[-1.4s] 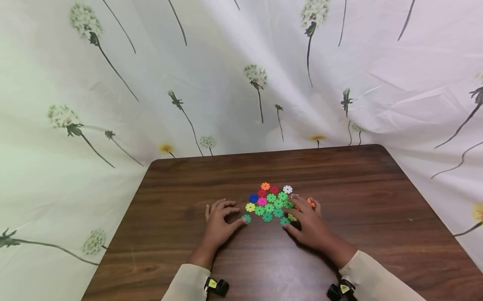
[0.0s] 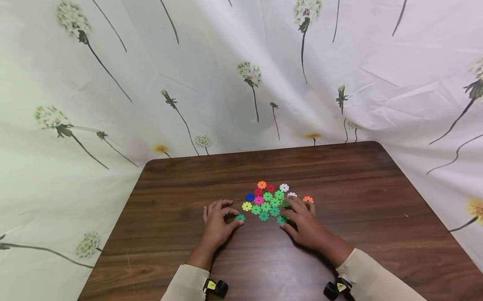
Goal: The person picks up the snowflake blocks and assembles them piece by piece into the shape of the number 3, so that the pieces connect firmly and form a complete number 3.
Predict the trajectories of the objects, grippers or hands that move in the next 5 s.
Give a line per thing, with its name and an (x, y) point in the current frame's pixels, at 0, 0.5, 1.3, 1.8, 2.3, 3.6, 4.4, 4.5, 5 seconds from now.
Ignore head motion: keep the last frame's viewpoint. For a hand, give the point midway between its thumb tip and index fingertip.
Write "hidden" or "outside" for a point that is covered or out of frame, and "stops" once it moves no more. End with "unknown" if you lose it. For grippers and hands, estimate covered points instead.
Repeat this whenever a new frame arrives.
dark green snowflake block: (240, 218) (240, 219) (248, 212) (253, 208) (258, 208) (265, 213) stops
dark green snowflake block: (281, 220) (281, 220) (282, 216) (280, 209) (279, 208) (275, 210) (275, 212) stops
left hand: (231, 217) (231, 218) (240, 214) (246, 210) (250, 210) (256, 214) stops
right hand: (270, 218) (271, 221) (270, 217) (268, 210) (268, 208) (267, 211) (265, 213) stops

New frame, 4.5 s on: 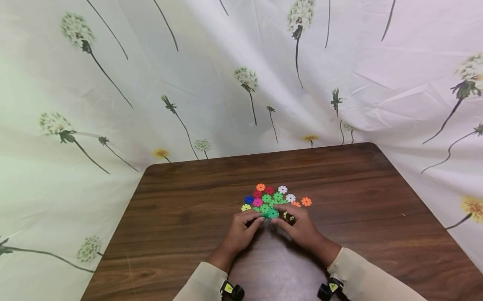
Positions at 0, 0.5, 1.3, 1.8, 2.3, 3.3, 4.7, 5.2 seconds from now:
dark green snowflake block: (263, 215) (264, 216) (265, 218) (265, 217) (265, 217) (255, 209) stops
dark green snowflake block: (273, 213) (273, 216) (273, 219) (272, 219) (272, 220) (261, 213) stops
left hand: (256, 217) (256, 218) (257, 221) (255, 218) (255, 218) (246, 209) stops

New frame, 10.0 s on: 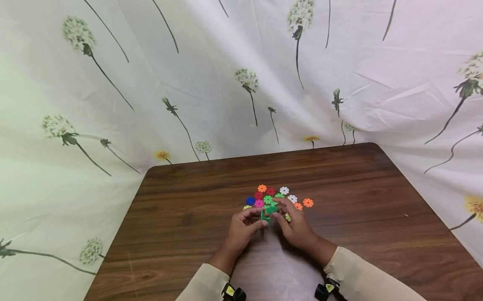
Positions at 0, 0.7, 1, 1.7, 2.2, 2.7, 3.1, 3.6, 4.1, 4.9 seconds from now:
dark green snowflake block: (262, 215) (261, 216) (260, 216) (260, 217) (260, 214) (260, 212) (260, 210) (250, 205) (245, 202) (244, 202)
dark green snowflake block: (267, 218) (266, 218) (265, 217) (264, 217) hidden hidden hidden (255, 212) (250, 209) (249, 209)
dark green snowflake block: (272, 209) (264, 208) (264, 208) (262, 210) (262, 213) (265, 210) (266, 217) (261, 215) (255, 214) (254, 213)
left hand: (256, 215) (255, 209) (257, 214) (258, 215) (258, 216) (255, 211) (249, 210) (239, 206) (233, 204) (232, 202)
right hand: (262, 208) (258, 205) (257, 207) (255, 210) (253, 213) (256, 208) (258, 203) (258, 207) (251, 220) (252, 221)

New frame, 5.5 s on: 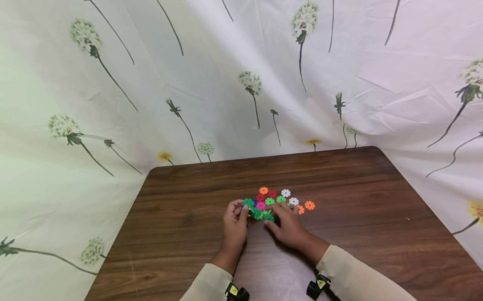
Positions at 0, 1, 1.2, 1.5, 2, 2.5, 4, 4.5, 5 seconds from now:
dark green snowflake block: (248, 204) (258, 209) (259, 210) hidden hidden hidden hidden hidden hidden
dark green snowflake block: (269, 217) (271, 207) (270, 206) (270, 207) (270, 209) (268, 212) (264, 212) (254, 207) (250, 205)
left hand: (236, 204) (249, 209) (250, 211) (252, 213) (253, 214) (252, 215) (254, 213) (248, 207) (245, 204)
right hand: (254, 216) (258, 206) (258, 205) (257, 206) (257, 207) (255, 210) (255, 208) (261, 201) (256, 211)

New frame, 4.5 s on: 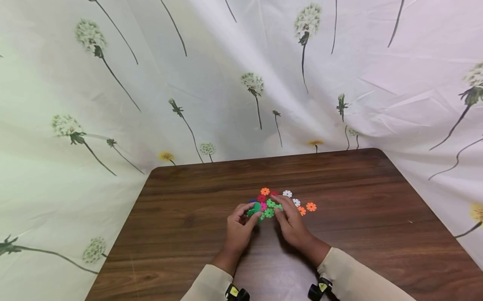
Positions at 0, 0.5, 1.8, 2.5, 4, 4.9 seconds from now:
right hand: (262, 202) (257, 212) (260, 214) (259, 211) (257, 207) (257, 205)

